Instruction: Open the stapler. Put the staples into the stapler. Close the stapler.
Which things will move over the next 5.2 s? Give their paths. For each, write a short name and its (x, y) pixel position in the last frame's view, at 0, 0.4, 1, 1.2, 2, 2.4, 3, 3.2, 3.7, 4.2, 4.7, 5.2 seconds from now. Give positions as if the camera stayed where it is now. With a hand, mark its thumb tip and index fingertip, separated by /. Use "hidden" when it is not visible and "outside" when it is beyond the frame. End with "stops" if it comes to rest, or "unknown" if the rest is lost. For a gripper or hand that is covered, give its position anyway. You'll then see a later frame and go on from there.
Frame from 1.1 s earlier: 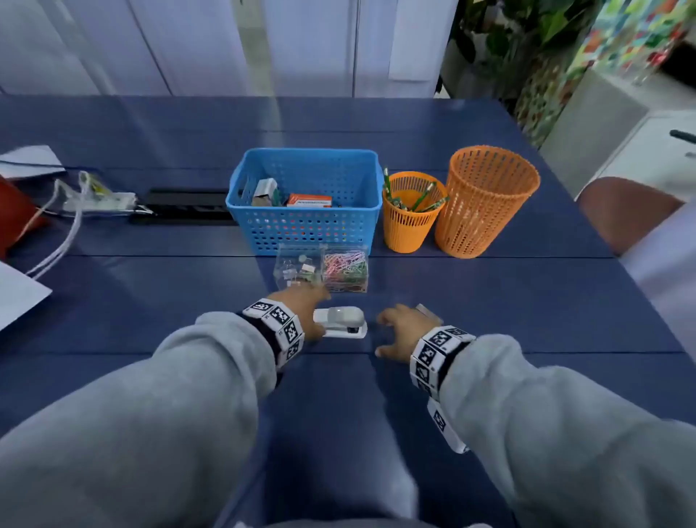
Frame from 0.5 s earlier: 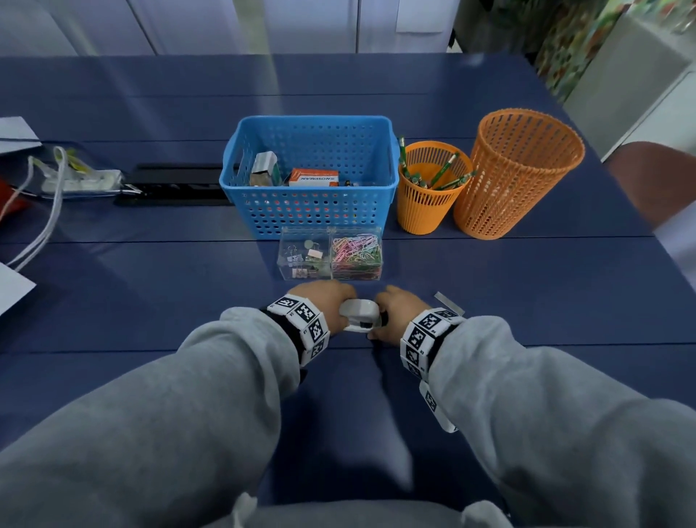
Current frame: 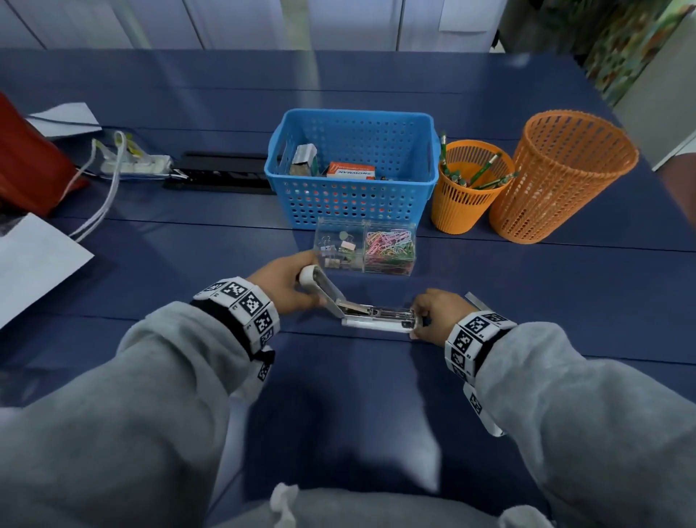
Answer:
white stapler: (361, 314) (350, 314) (358, 316) (359, 315) (351, 315) (348, 315) (347, 314) (348, 315) (356, 310) (383, 301) (395, 314) (398, 297)
strip of staples: (476, 300) (476, 300) (476, 300) (476, 300) (391, 307) (388, 310) (383, 311) hidden hidden hidden hidden hidden
left hand: (324, 301)/(317, 285) (302, 317)/(292, 303) (351, 321)/(363, 302) (352, 321)/(364, 303) (315, 321)/(322, 296) (312, 322)/(321, 302) (313, 320)/(321, 301) (309, 322)/(314, 301) (310, 299)/(312, 283) (383, 304)/(387, 280) (375, 323)/(376, 306) (383, 303)/(381, 289)
right hand: (411, 330)/(414, 316) (409, 331)/(415, 316) (449, 311)/(458, 274) (477, 324)/(488, 301) (399, 310)/(396, 304) (396, 309)/(395, 306) (391, 306)/(392, 309) (392, 313)/(390, 308) (398, 320)/(402, 310) (403, 321)/(412, 306) (401, 327)/(412, 309) (412, 276)/(411, 302)

